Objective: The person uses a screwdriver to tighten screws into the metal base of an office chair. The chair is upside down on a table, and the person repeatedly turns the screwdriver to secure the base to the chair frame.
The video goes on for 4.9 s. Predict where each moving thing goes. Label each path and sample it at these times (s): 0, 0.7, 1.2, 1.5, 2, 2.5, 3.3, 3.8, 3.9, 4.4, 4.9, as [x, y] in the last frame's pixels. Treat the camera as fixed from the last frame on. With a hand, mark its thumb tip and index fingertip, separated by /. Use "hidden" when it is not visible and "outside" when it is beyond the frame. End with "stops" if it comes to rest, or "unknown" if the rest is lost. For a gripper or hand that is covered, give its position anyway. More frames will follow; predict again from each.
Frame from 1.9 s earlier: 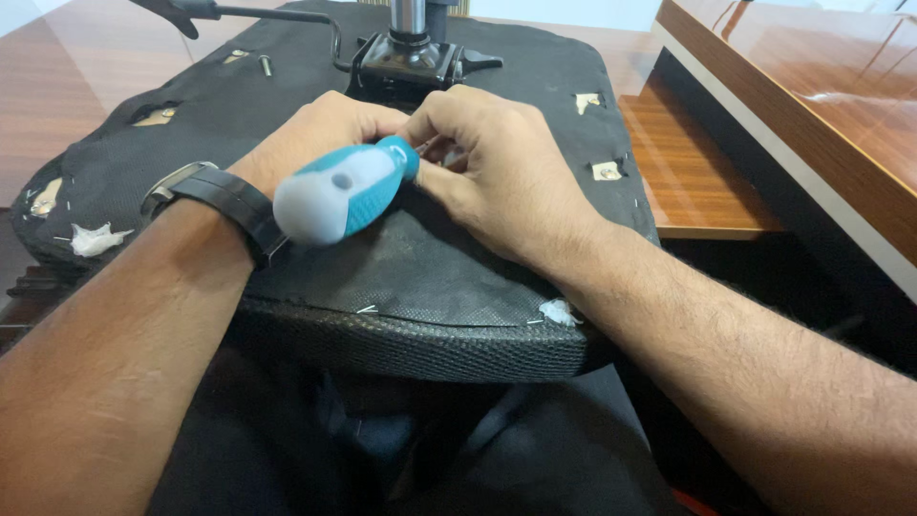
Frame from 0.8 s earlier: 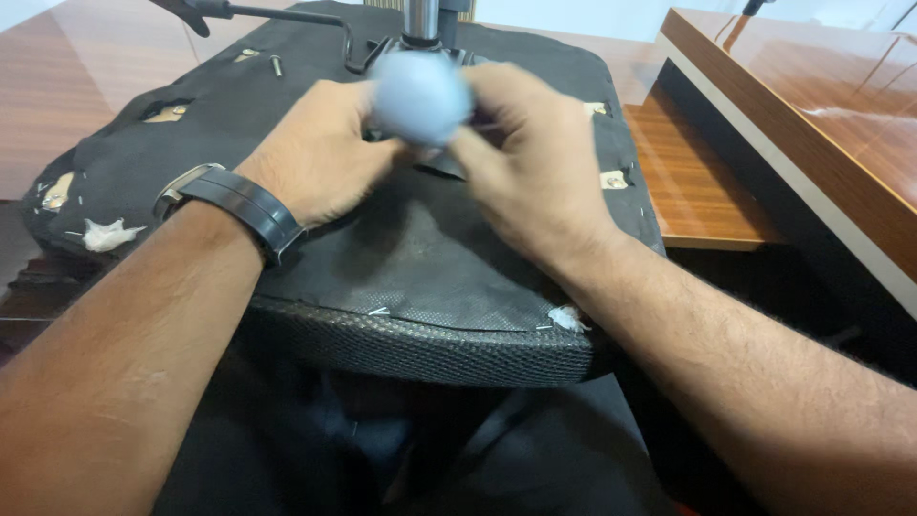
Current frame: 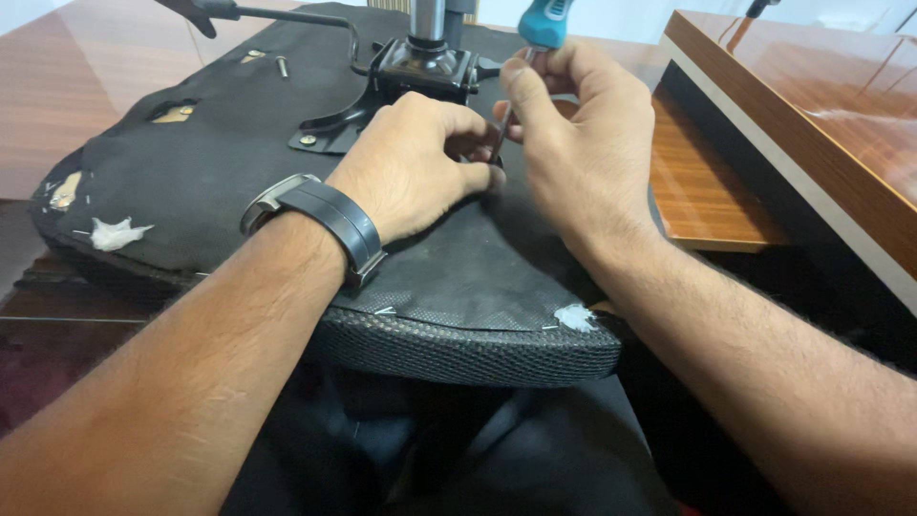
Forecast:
teal-handled screwdriver: [540, 32] [500, 61] [483, 63] [506, 42] [519, 37] [516, 50] [483, 52] [502, 62] [497, 62] [514, 61] [508, 49]
left hand: [493, 179]/[486, 149] [477, 170]/[489, 158] [489, 170]/[490, 153] [468, 171]/[485, 157] [483, 158]/[495, 144] [495, 156]/[500, 144] [490, 154]/[491, 167] [481, 159]/[486, 159] [481, 159]/[488, 161] [497, 159]/[494, 151] [483, 155]/[503, 146]
right hand: [513, 68]/[513, 71] [488, 115]/[482, 102] [476, 113]/[482, 112] [497, 94]/[471, 89] [509, 95]/[491, 92] [489, 101]/[509, 111] [482, 112]/[473, 100] [483, 118]/[489, 110] [480, 115]/[494, 120] [482, 105]/[500, 123] [486, 101]/[473, 94]

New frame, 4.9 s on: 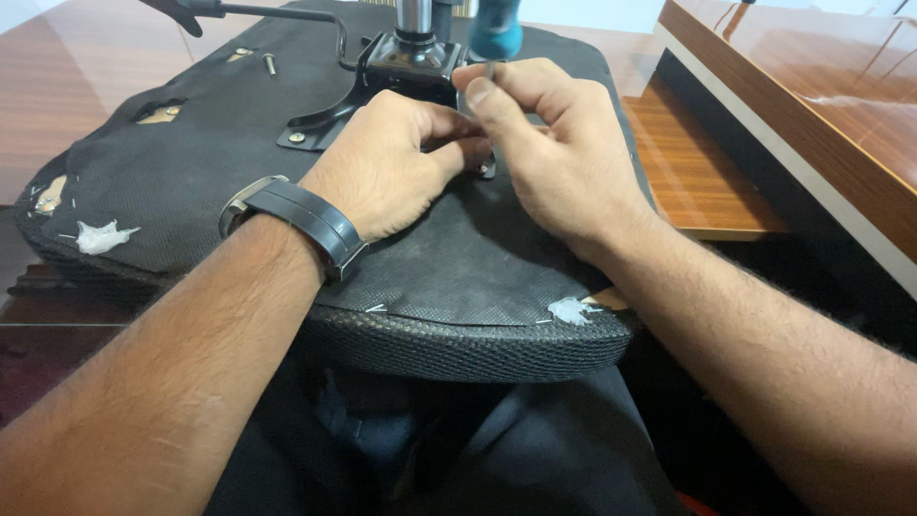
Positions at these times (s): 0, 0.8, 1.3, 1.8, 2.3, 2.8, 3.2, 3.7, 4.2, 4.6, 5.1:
teal-handled screwdriver: [496, 37] [523, 38] [517, 28] [514, 38] [530, 51] [468, 58] [469, 54] [437, 66] [465, 58] [536, 21] [518, 26]
left hand: [474, 148]/[494, 138] [481, 152]/[482, 138] [479, 173]/[487, 137] [462, 158]/[484, 134] [487, 153]/[485, 143] [471, 158]/[489, 138] [481, 151]/[491, 130] [467, 157]/[483, 138] [484, 165]/[478, 140] [480, 173]/[482, 123] [480, 162]/[486, 128]
right hand: [475, 92]/[462, 85] [488, 78]/[480, 97] [504, 74]/[485, 69] [497, 79]/[495, 77] [491, 81]/[496, 77] [466, 106]/[453, 102] [468, 94]/[468, 81] [461, 111]/[455, 98] [460, 97]/[457, 89] [512, 64]/[500, 47] [501, 74]/[492, 51]

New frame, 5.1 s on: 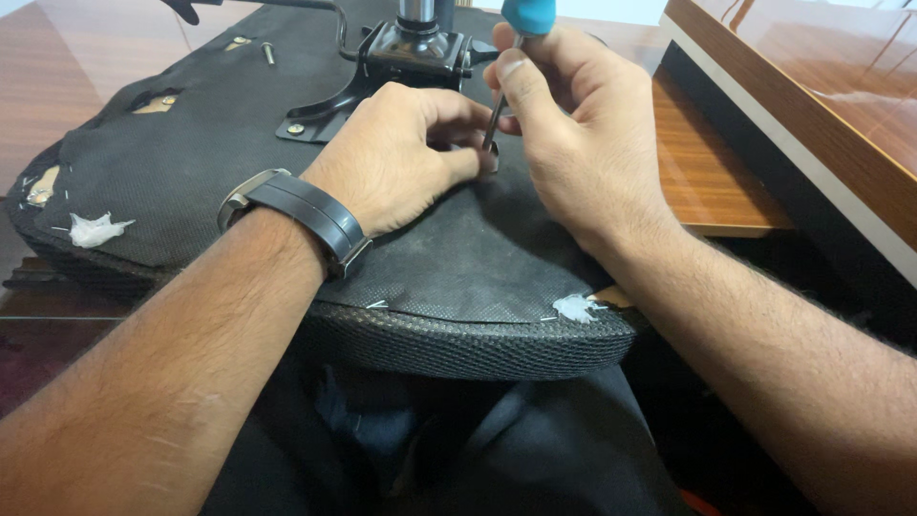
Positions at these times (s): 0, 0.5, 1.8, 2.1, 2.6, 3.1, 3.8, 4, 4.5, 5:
teal-handled screwdriver: [527, 17] [510, 26] [524, 20] [522, 17] [516, 18] [532, 16] [545, 23] [523, 21] [537, 13] [533, 11]
left hand: [485, 157]/[491, 123] [494, 173]/[490, 127] [489, 166]/[486, 142] [488, 165]/[483, 142] [491, 166]/[467, 157] [495, 178]/[477, 149] [489, 171]/[481, 142] [488, 170]/[480, 145] [490, 168]/[468, 166] [486, 169]/[477, 158]
right hand: [509, 67]/[499, 43] [490, 77]/[487, 58] [511, 60]/[511, 61] [511, 58]/[504, 64] [512, 54]/[493, 64] [504, 64]/[495, 59] [503, 57]/[491, 66] [501, 65]/[509, 54] [525, 53]/[502, 48] [513, 65]/[505, 50]

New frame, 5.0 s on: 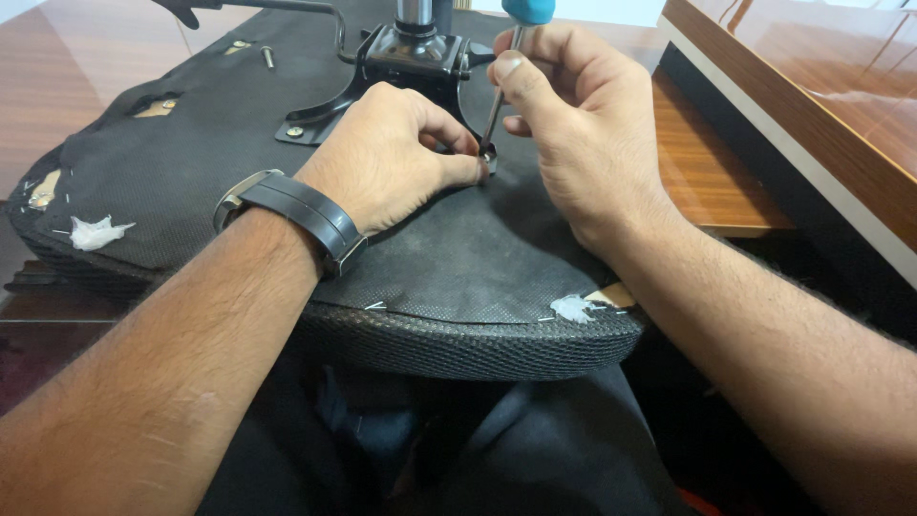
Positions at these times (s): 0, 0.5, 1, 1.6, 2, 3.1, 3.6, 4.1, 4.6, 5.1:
teal-handled screwdriver: [527, 13] [515, 18] [512, 16] [499, 40] [508, 36] [523, 23] [508, 2] [531, 5] [527, 15] [528, 1]
left hand: [483, 171]/[473, 159] [487, 167]/[481, 146] [477, 160]/[483, 149] [482, 163]/[473, 152] [490, 156]/[474, 138] [492, 159]/[471, 139] [481, 163]/[469, 151] [488, 176]/[461, 168] [491, 171]/[462, 144] [489, 172]/[464, 166]
right hand: [508, 67]/[500, 52] [491, 80]/[483, 66] [495, 82]/[477, 81] [475, 96]/[478, 86] [492, 95]/[475, 83] [499, 102]/[489, 71] [497, 79]/[470, 78] [505, 80]/[508, 69] [509, 82]/[486, 63] [509, 74]/[478, 64]

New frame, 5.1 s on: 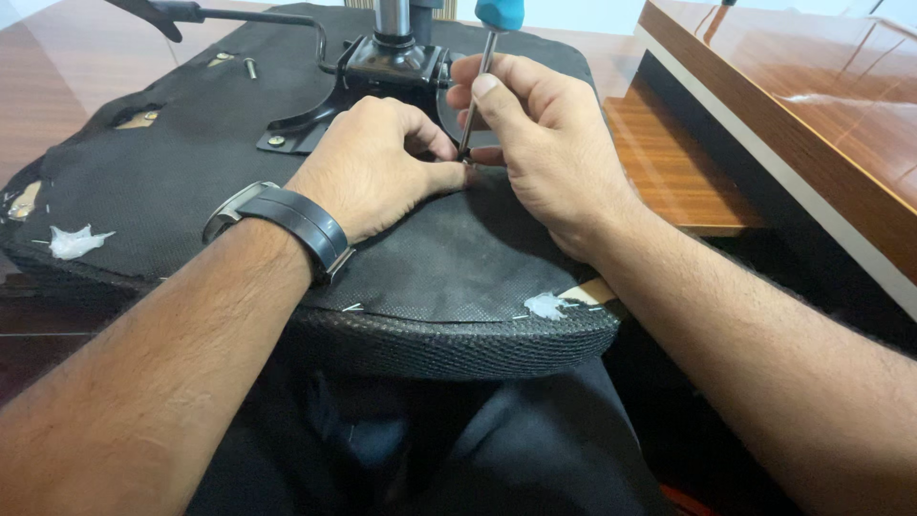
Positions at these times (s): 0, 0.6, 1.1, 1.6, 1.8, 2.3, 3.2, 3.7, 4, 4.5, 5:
teal-handled screwdriver: [499, 17] [482, 19] [507, 21] [496, 19] [497, 18] [514, 17] [493, 25] [485, 28] [500, 28] [511, 31] [504, 36]
left hand: [469, 178]/[445, 173] [464, 166]/[455, 162] [462, 164]/[452, 167] [436, 164]/[450, 152] [442, 168]/[447, 153] [432, 156]/[447, 152] [440, 152]/[455, 149] [456, 157]/[452, 164] [435, 160]/[452, 153] [445, 154]/[455, 151] [443, 173]/[451, 149]
right hand: [483, 86]/[455, 76] [466, 90]/[443, 77] [472, 91]/[459, 77] [467, 86]/[468, 101] [466, 86]/[463, 86] [489, 82]/[460, 82] [465, 89]/[465, 98] [470, 89]/[447, 81] [458, 86]/[492, 114] [481, 79]/[459, 79] [452, 89]/[487, 118]

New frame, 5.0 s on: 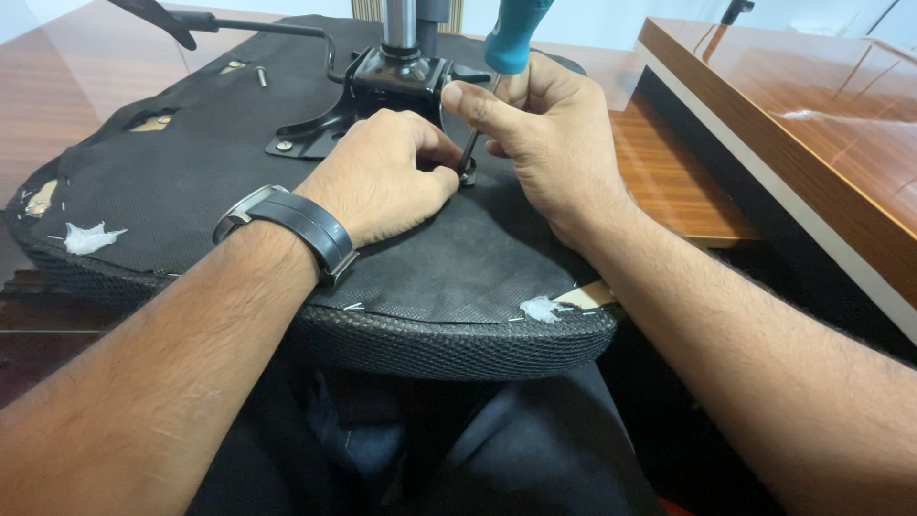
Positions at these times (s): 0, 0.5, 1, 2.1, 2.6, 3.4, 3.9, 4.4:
teal-handled screwdriver: [507, 50] [498, 40] [488, 40] [479, 46] [506, 37] [499, 35] [489, 44] [498, 37]
left hand: [447, 179]/[455, 156] [457, 167]/[463, 167] [439, 171]/[453, 162] [457, 180]/[454, 169] [462, 180]/[456, 176] [463, 182]/[458, 168] [464, 183]/[457, 169] [464, 185]/[452, 173]
right hand: [457, 99]/[490, 128] [475, 100]/[456, 85] [468, 104]/[464, 104] [469, 93]/[466, 103] [486, 83]/[481, 70] [495, 78]/[471, 76] [472, 92]/[477, 89] [490, 77]/[469, 81]

